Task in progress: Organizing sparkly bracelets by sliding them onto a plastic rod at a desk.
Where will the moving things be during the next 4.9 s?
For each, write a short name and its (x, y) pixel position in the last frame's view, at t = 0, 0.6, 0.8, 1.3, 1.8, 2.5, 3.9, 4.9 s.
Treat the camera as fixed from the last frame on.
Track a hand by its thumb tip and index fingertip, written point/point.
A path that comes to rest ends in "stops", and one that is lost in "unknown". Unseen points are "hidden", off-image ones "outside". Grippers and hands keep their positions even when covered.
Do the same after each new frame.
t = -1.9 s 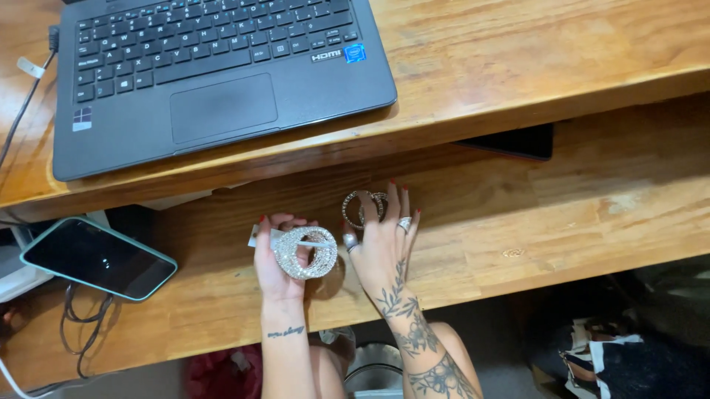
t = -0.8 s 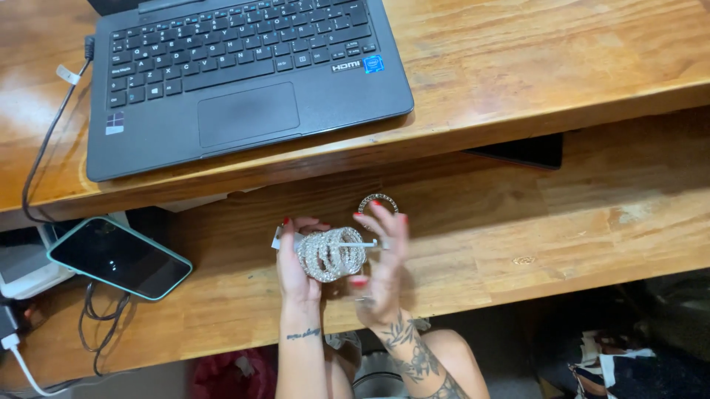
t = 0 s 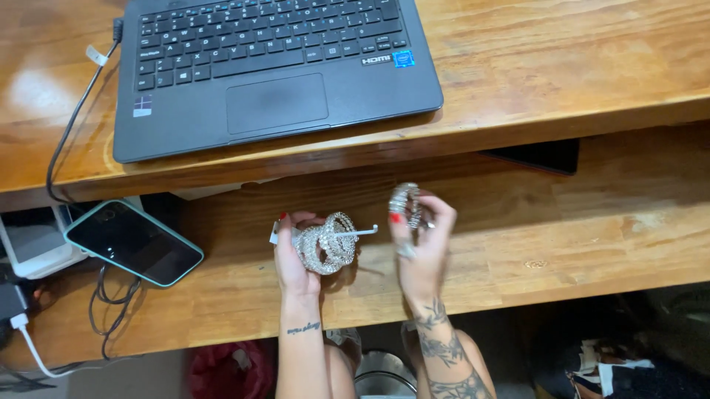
sparkly rhinestone bracelet: (405, 207) (353, 249) (357, 248) (347, 254) (404, 223) (404, 206) stops
sparkly rhinestone bracelet: (341, 236) (342, 237) (345, 238) (337, 246) (336, 244) (334, 243) (354, 242) (400, 205)
right hand: (395, 215)/(424, 201) (422, 259)/(461, 228) (359, 261)/(387, 203) (331, 254)/(338, 226) (400, 214)/(419, 193) (319, 263)/(327, 249) (353, 267)/(357, 252) (320, 279)/(328, 228)

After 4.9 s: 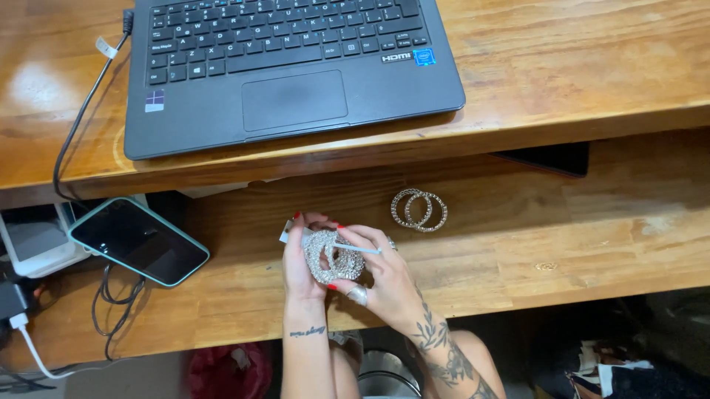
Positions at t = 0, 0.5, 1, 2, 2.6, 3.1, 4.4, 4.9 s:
white plastic hook rod: (338, 245) (336, 247) (325, 245) (329, 243) (325, 236) (337, 241) (333, 239) (318, 243)
sparkly rhinestone bracelet: (346, 256) (437, 252) (399, 235) (430, 219) stops
sparkly rhinestone bracelet: (334, 257) (336, 256) (331, 253) (361, 247) (404, 201) stops
sparkly rhinestone bracelet: (325, 256) (325, 257) (319, 255) (322, 256) (325, 252) (351, 245) hidden (401, 227)
sparkly rhinestone bracelet: (318, 254) (318, 254) (312, 253) (316, 256) (320, 253) (325, 254) (393, 221) (398, 212)
left hand: (301, 215)/(322, 220) (300, 217)/(321, 221) (289, 216)/(312, 220) (299, 215)/(318, 221) (294, 218)/(314, 221) (301, 216)/(323, 220) (295, 218)/(305, 230) (270, 220)/(287, 249)
right hand: (332, 281)/(340, 228) (442, 283)/(456, 234) (358, 248)/(371, 217) (348, 278)/(363, 264) (340, 274)/(352, 247) (357, 273)/(351, 266) (387, 250)/(395, 237) (383, 233)/(398, 224)

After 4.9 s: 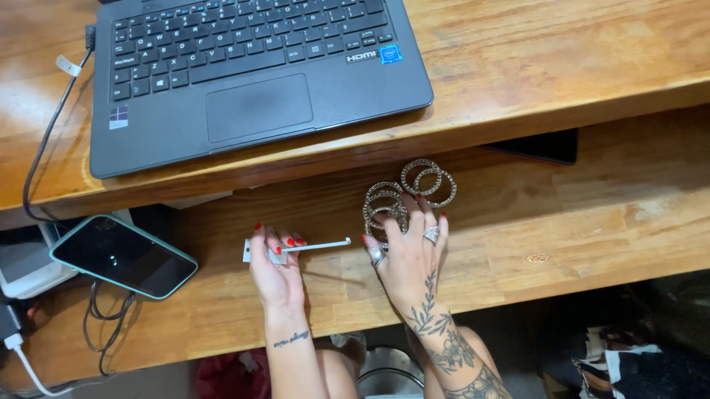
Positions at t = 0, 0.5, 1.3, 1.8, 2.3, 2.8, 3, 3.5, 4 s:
white plastic hook rod: (305, 247) (315, 238) (303, 237) (327, 236) (323, 241) (333, 241) stops
sparkly rhinestone bracelet: (385, 201) (385, 201) (385, 201) (385, 201) (385, 201) (393, 206) (394, 206) (328, 256) (323, 253)
sparkly rhinestone bracelet: (385, 225) (385, 225) (381, 224) (382, 235) (318, 250) (318, 252) (319, 252) (322, 253) (317, 255)
sparkly rhinestone bracelet: (383, 211) (395, 201) (302, 249) (308, 253) stops
left hand: (255, 227)/(274, 255) (260, 223)/(282, 245) (255, 225)/(288, 214) (271, 220)/(305, 213) (272, 222)/(308, 219) (275, 221)/(310, 220) (277, 219)/(312, 220) (288, 219)/(323, 220) (271, 222)/(307, 221)
right hand: (369, 233)/(383, 224) (397, 226)/(398, 219) (367, 242)/(377, 223) (367, 255)/(408, 229) (375, 243)/(381, 218) (399, 230)/(391, 213) (407, 230)/(401, 215) (330, 277)/(347, 270) (397, 222)/(398, 206)

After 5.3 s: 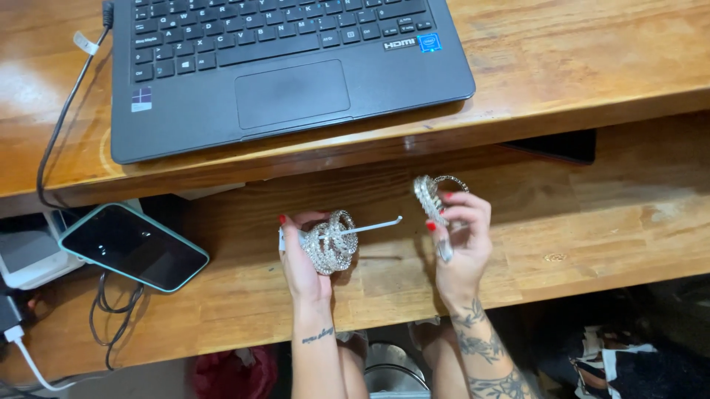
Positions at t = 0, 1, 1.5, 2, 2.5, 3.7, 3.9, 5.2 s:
white plastic hook rod: (351, 231) (355, 230) (361, 234) (358, 238) (344, 234) (337, 236) (356, 238) (347, 242)
sparkly rhinestone bracelet: (449, 194) (451, 196) (373, 242) (375, 244) (445, 212) stops
sparkly rhinestone bracelet: (428, 199) (352, 235) (356, 237) (358, 242) (344, 239) (418, 208) stops
sparkly rhinestone bracelet: (343, 234) (340, 234) (344, 236) (346, 244) (333, 243) (327, 243) (347, 244) (418, 209)
sparkly rhinestone bracelet: (334, 245) (333, 246) (337, 249) (338, 252) (324, 250) (319, 251) (337, 250) (339, 252)
sparkly rhinestone bracelet: (325, 248) (325, 249) (329, 252) (329, 251) (316, 253) (311, 253) (329, 253) (331, 251)
left hand: (280, 216)/(318, 214) (286, 217)/(323, 211) (291, 215)/(329, 213) (289, 214)/(329, 214) (273, 219)/(310, 217) (265, 219)/(305, 217) (288, 214)/(327, 215) (294, 218)/(318, 222)
right hand: (430, 216)/(444, 216) (470, 201)/(487, 198) (431, 219)/(434, 191) (360, 267)/(372, 210) (421, 218)/(441, 187) (398, 220)/(420, 195) (343, 274)/(364, 211) (331, 287)/(343, 223)

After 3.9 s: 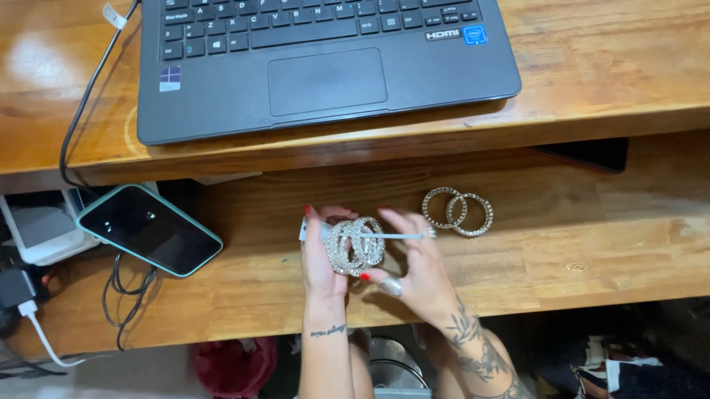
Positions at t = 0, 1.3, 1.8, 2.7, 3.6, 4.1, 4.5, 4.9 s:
white plastic hook rod: (373, 235) (363, 238) (364, 234) (350, 229) (334, 224) (343, 228) (336, 223) (350, 227)
sparkly rhinestone bracelet: (367, 242) (447, 208) stops
sparkly rhinestone bracelet: (355, 247) (358, 250) (411, 224) (442, 202) stops
sparkly rhinestone bracelet: (346, 249) (347, 248) (347, 247) (344, 244) (442, 207) (431, 203) stops
sparkly rhinestone bracelet: (338, 249) (339, 247) (339, 248) (335, 249) (320, 248) (393, 220) (444, 203) (443, 200)
left hand: (305, 207)/(345, 210) (311, 211)/(335, 217) (317, 208)/(342, 217) (303, 211)/(332, 212) (279, 215)/(307, 215) (305, 211)/(330, 215) (282, 215)/(306, 218) (294, 209)/(318, 212)
right hand: (360, 271)/(383, 208) (349, 285)/(362, 220) (397, 245)/(426, 198) (348, 279)/(348, 243) (399, 230)/(401, 212) (404, 252)/(402, 244) (423, 220)/(426, 214) (437, 220)/(442, 216)

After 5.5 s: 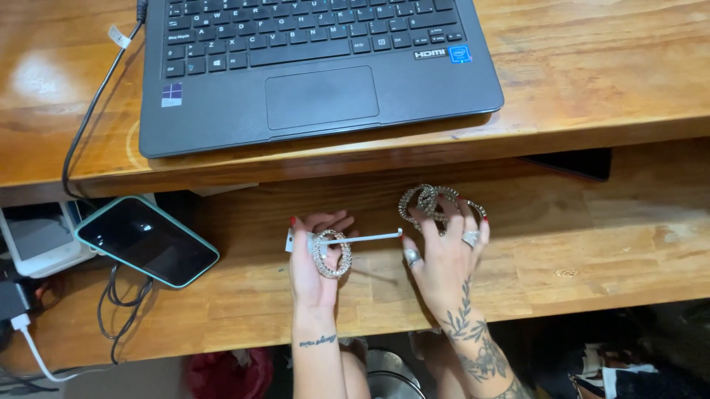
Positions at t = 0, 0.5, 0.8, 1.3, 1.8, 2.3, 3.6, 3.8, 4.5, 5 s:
white plastic hook rod: (351, 239) (356, 237) (353, 239) (356, 245) (360, 241) (340, 238) (356, 239) (355, 240) (368, 244) (357, 244)
sparkly rhinestone bracelet: (438, 220) (438, 220) (438, 220) (438, 220) (438, 220) (438, 220) (438, 220) (445, 224) (453, 229) (363, 250)
sparkly rhinestone bracelet: (439, 206) (439, 206) (439, 206) (439, 206) (439, 206) (439, 206) (373, 245) (371, 247) (377, 248) (366, 257)
sparkly rhinestone bracelet: (435, 209) (435, 209) (435, 209) (443, 214) (418, 235) (345, 243) (345, 251) (344, 252) (351, 252) (341, 255)
sparkly rhinestone bracelet: (436, 204) (439, 213) (342, 246) (338, 256) (346, 257) (336, 251) (335, 253) (334, 255) (340, 255) (331, 257)
left hand: (293, 218)/(329, 217) (296, 218)/(329, 223) (296, 220)/(334, 215) (294, 218)/(330, 220) (306, 216)/(340, 218) (290, 219)/(322, 217) (294, 218)/(327, 217) (293, 219)/(326, 217) (308, 216)/(341, 218) (296, 217)/(328, 217)
right hand: (406, 234)/(415, 215) (444, 242)/(444, 237) (409, 247)/(403, 224) (423, 238)/(428, 227) (417, 252)/(428, 251) (424, 230)/(429, 213) (420, 228)/(438, 196) (421, 232)/(426, 215) (446, 237)/(475, 211) (423, 231)/(443, 203)

